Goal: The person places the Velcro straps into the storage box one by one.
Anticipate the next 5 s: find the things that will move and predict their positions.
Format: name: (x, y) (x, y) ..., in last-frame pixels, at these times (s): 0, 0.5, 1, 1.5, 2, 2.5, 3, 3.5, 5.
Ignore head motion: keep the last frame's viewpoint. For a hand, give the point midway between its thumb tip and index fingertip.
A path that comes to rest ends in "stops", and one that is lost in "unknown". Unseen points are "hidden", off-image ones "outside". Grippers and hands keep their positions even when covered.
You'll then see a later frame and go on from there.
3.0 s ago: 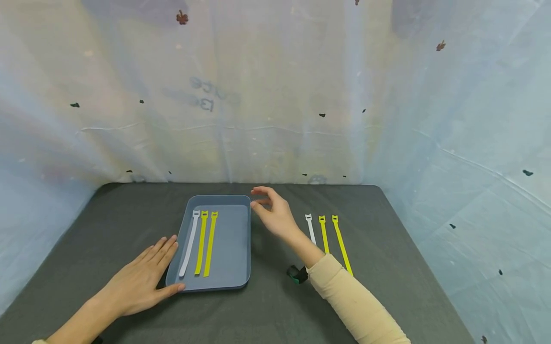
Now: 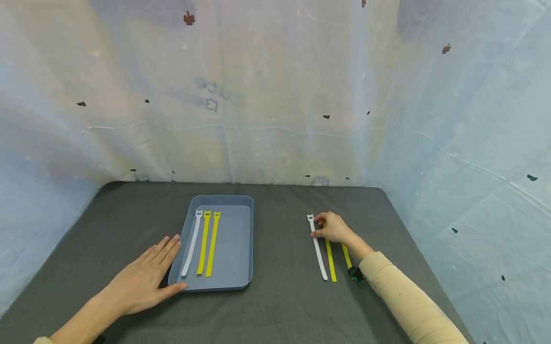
white Velcro strap: (317, 247) (317, 247) (317, 246) (317, 243) (314, 241) (306, 238) (293, 235) (277, 235) (235, 241)
right hand: (310, 229) (310, 231) (312, 227) (311, 224) (309, 219) (302, 216) (290, 212) (274, 210) (232, 215)

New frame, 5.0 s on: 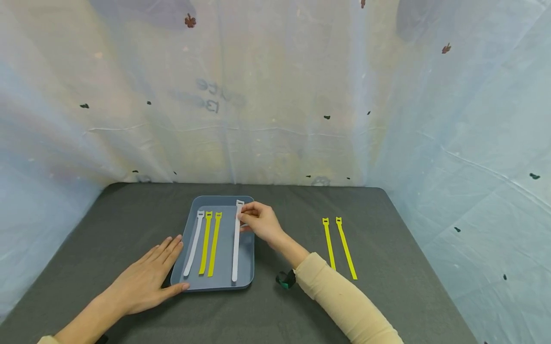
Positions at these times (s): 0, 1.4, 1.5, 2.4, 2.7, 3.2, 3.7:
white Velcro strap: (237, 241) (226, 244) stops
right hand: (234, 215) (221, 223) (220, 224) (220, 218) (220, 217) (220, 217) (221, 208)

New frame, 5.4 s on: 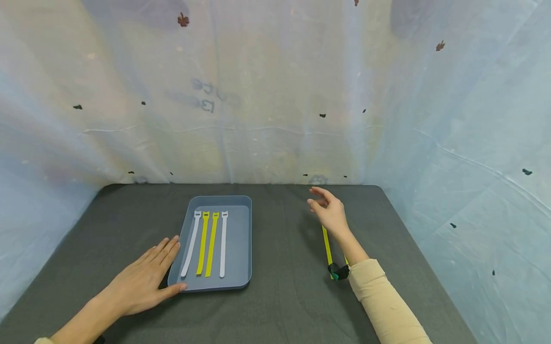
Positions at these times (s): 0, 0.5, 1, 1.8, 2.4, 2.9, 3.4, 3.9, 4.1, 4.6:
yellow Velcro strap: (328, 247) (328, 247) (328, 247) (328, 247) (328, 246) (328, 244) (328, 241) (326, 238) (323, 237) (309, 233)
right hand: (307, 194) (321, 207) (323, 219) (322, 228) (322, 232) (323, 226) (322, 222) (319, 217) (315, 215) (304, 211)

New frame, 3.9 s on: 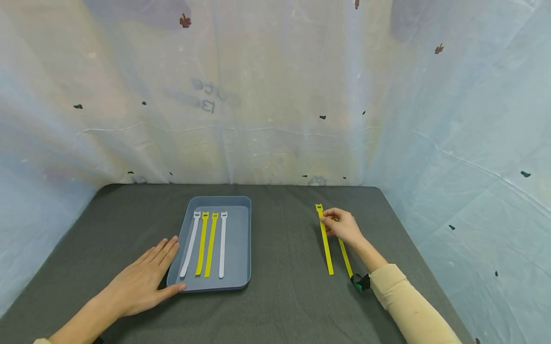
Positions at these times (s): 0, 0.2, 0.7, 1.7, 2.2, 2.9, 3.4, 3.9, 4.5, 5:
yellow Velcro strap: (325, 239) (322, 238) (309, 234) (274, 233) (258, 234) (243, 239) (237, 241) (233, 243) stops
right hand: (318, 218) (315, 216) (303, 212) (270, 209) (256, 211) (241, 215) (235, 218) (232, 218) (228, 216) (226, 215)

